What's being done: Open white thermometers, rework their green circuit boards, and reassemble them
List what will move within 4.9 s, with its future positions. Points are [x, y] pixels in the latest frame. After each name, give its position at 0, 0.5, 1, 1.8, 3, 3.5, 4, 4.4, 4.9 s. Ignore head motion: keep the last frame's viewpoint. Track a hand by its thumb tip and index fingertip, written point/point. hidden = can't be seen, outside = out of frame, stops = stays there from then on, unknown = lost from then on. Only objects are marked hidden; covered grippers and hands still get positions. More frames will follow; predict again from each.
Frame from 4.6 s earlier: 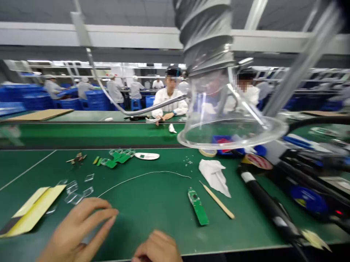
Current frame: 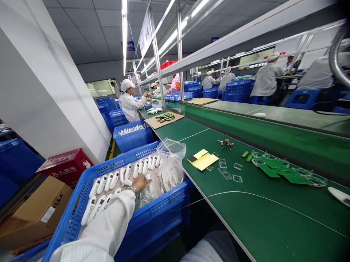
white ear thermometer body: hidden [145, 169] outside hidden hidden hidden outside outside outside
left hand: [148, 176]/[147, 176] [149, 167]/[151, 169] outside unknown

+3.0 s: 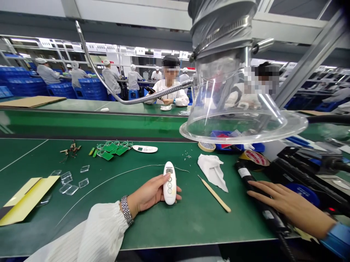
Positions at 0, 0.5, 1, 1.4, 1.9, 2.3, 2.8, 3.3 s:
white ear thermometer body: [170, 183] [168, 182] [166, 182] [165, 181] [164, 179] [167, 182] [170, 191] [169, 186]
black electric screwdriver: [261, 196] [258, 199] [248, 206] [213, 192] [214, 195] [238, 202] [278, 215] [326, 221]
left hand: [170, 173]/[175, 179] [176, 180]/[175, 176] [176, 178]/[174, 172] [176, 178]/[173, 170] [173, 175]/[169, 169] [177, 179]/[174, 173] [186, 193]/[182, 183] [178, 177]/[179, 179]

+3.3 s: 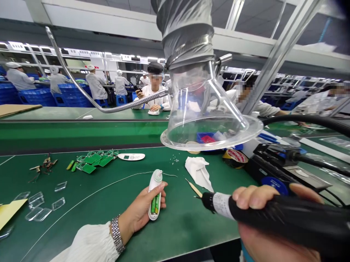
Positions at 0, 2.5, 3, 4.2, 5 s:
white ear thermometer body: [155, 194] [70, 240] outside outside outside
white thermometer front cover: hidden [133, 185] [78, 190] [85, 183] [75, 182]
left hand: [165, 184]/[166, 185] [93, 231]/[93, 215] [41, 251]/[43, 244] [55, 253]/[53, 245] [49, 258]/[47, 250]
right hand: [340, 247]/[287, 180] [138, 175]/[137, 170] [86, 187]/[86, 192] [79, 182]/[92, 182] [63, 175]/[79, 182]

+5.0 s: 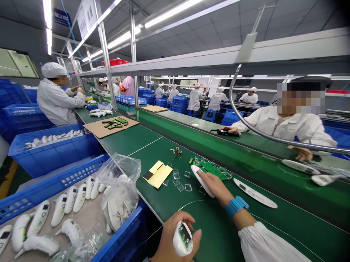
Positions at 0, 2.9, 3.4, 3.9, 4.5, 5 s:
white thermometer front cover: [255, 193] [313, 234] hidden hidden hidden hidden
right hand: [198, 170]/[203, 183] [312, 245]/[300, 223] unknown

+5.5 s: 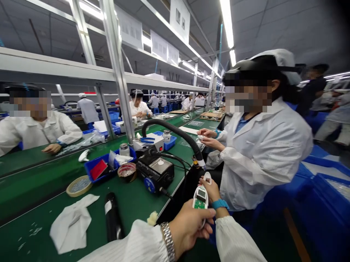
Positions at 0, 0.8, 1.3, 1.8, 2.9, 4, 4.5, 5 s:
white ear thermometer body: [200, 205] outside hidden outside outside outside outside outside
white thermometer front cover: [207, 179] outside outside outside hidden hidden hidden hidden
black electric screwdriver: [113, 218] [113, 218] [113, 218] [113, 218] [113, 218] [59, 246] outside hidden
right hand: [201, 175]/[200, 175] outside unknown

